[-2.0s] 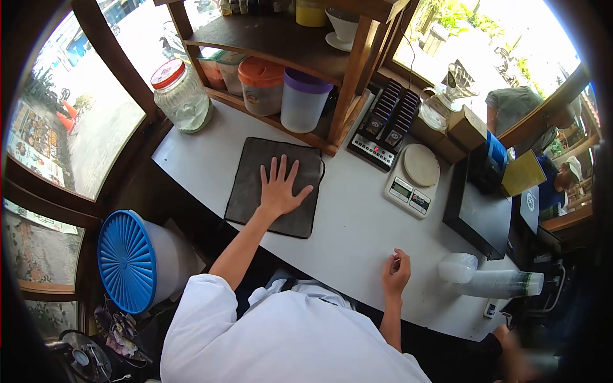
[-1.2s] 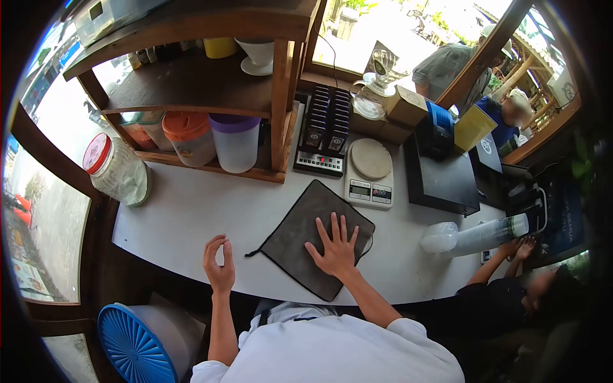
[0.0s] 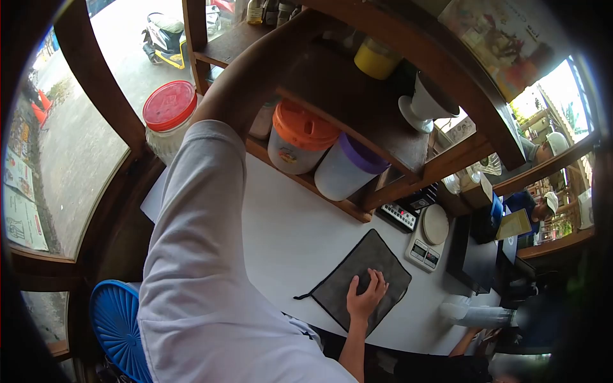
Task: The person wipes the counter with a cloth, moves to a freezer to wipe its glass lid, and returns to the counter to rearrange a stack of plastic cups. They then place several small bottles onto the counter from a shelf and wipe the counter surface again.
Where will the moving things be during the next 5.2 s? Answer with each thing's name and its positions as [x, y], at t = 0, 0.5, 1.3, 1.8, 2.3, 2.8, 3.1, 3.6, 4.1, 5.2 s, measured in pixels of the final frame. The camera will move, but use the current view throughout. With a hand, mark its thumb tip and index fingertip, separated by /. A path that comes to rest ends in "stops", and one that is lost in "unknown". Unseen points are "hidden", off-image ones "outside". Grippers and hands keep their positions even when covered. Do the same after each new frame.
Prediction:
small blue-label bottle: hidden hidden [329, 131] [361, 231] [363, 228] stops
small red-label bottle: hidden hidden [331, 150] hidden hidden hidden hidden [360, 245] stops
left hand: [346, 30]/[340, 20] [346, 24]/[339, 16] [348, 140]/[352, 108] [373, 245]/[373, 228] [373, 244]/[383, 220] [377, 259]/[386, 243] [374, 263]/[383, 248] [328, 48]/[323, 32] [334, 21]/[328, 8] [347, 39]/[348, 12]
right hand: [357, 279]/[370, 271] [357, 279]/[369, 272] [358, 280]/[369, 273] [371, 294]/[383, 288] stops

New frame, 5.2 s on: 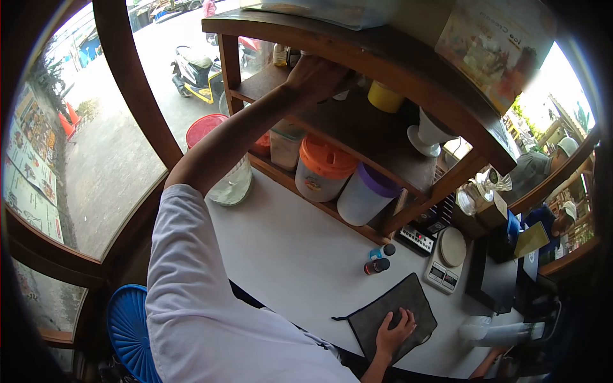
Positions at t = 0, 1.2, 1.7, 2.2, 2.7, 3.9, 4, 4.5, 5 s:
small brown bottle with black cap: [344, 86] [375, 248] stops
small dark bottle with black cap: hidden hidden [356, 260] [369, 261] stops
small yellowish bottle with black cap: hidden hidden hidden hidden hidden [345, 137] [350, 191] [361, 238] [366, 243]
left hand: [358, 80]/[356, 56] [379, 257]/[379, 240] [370, 273]/[357, 235] [376, 261]/[366, 232] [326, 63]/[318, 48] [359, 132]/[351, 116] [361, 187]/[353, 173] [371, 243]/[367, 230] [354, 240]/[354, 227]

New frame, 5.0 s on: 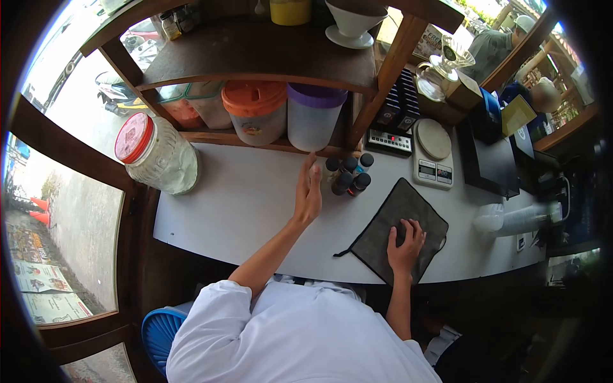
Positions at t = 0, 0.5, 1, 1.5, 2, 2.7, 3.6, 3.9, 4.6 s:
small yellow bottle with white cap: [316, 172] [326, 183] stops
small green-label bottle: hidden hidden hidden hidden [281, 155] [311, 168] [316, 162] stops
small pale-label bottle with black cap: hidden hidden hidden [192, 32] [266, 177] hidden [309, 183] stops
left hand: [315, 167]/[313, 154] [226, 88]/[216, 77] [207, 12]/[197, 7] [208, 14]/[200, 13] [288, 149]/[277, 139] [325, 167]/[315, 152] [224, 89]/[209, 77] [193, 7]/outside [196, 22]/[189, 17]

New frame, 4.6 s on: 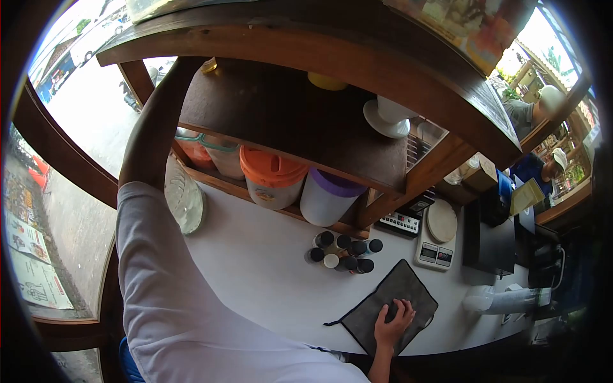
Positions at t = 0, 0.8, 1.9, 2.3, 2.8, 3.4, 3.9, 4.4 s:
dark gray cloth: [390, 309] [390, 308] [364, 311] [364, 313] [347, 315] [295, 303] [290, 303] [290, 303]
small red-label bottle: [362, 266] [362, 266] [362, 266] [362, 266] [362, 266] [362, 266] [362, 268] [362, 289]
small amber bottle with black cap: [208, 65] hidden [303, 248] stops
left hand: [228, 54]/[221, 44] [310, 246]/[304, 231] [318, 264]/[288, 232] [337, 314]/[338, 304] [353, 345]/[366, 318] [304, 327]/[303, 303] [331, 330]/[331, 324] [369, 293]/[359, 278]
right hand: [387, 308]/[396, 302] [379, 305]/[402, 293] [354, 315]/[379, 296] [356, 313]/[379, 296] [383, 323]/[393, 315] [389, 316]/[399, 306] [353, 275]/[378, 260] [363, 298]/[386, 278]

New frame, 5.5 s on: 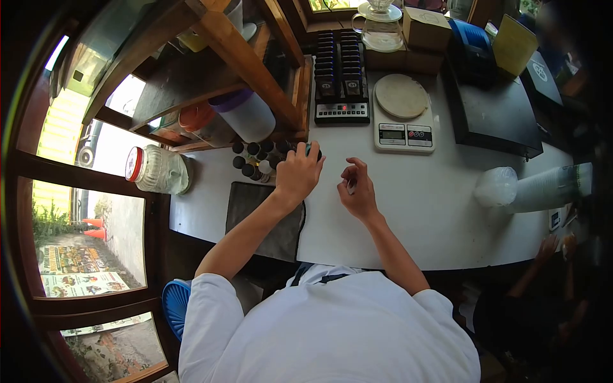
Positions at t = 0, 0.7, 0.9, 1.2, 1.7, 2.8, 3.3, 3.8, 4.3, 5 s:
small blue-label bottle: [312, 153] [289, 178] [267, 186] [181, 169] [145, 80] [157, 59] [166, 46] [168, 55] [165, 56] hidden
small red-label bottle: hidden [278, 204] [261, 210] [185, 191] [150, 96] [163, 75] [167, 65] [166, 66] [163, 70] hidden
left hand: [323, 160]/[311, 148] [286, 177]/[281, 168] [265, 190]/[261, 180] [174, 169]/[173, 169] [140, 81]/[135, 78] [153, 68]/[151, 61] [166, 56]/[165, 46] [165, 56]/[162, 47] [165, 56]/[157, 46] [166, 51]/[164, 42]
right hand: [343, 182]/[348, 161] [300, 197]/[302, 173] [274, 206]/[276, 182] [260, 205]/[261, 184] [231, 184]/[226, 169] [163, 44]/[152, 36] [159, 57]/[156, 46] [153, 56]/[151, 46] [143, 60]/[138, 51] [167, 74]/[157, 68]

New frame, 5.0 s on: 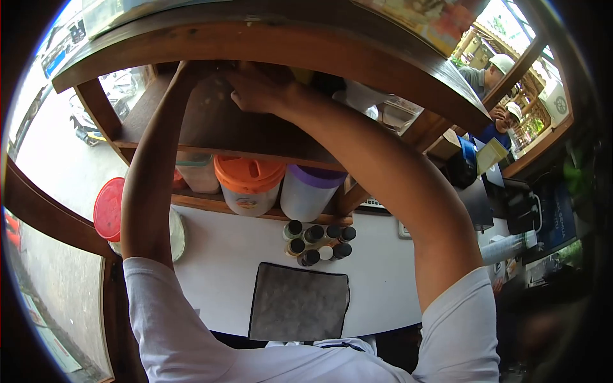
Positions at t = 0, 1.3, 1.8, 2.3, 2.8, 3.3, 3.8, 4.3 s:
small pale green bottle with black cap: [292, 230] [292, 230] [296, 225] [273, 222] [186, 71] hidden hidden hidden
small amber bottle with black cap: [294, 247] [294, 247] [297, 245] [281, 243] [177, 86] hidden hidden hidden
left hand: [231, 53]/[227, 37] [307, 266]/[292, 229] [301, 263]/[299, 235] [287, 253]/[280, 232] [201, 79]/[180, 64] [211, 44]/[194, 32] [199, 49]/[194, 45] [194, 42]/[197, 41]
right hand: [234, 89]/[222, 69] [271, 113]/[278, 105] [274, 118]/[280, 109] [274, 117]/[281, 112] [273, 116]/[281, 108] [272, 118]/[279, 109] [272, 119]/[280, 112] [274, 119]/[282, 114]

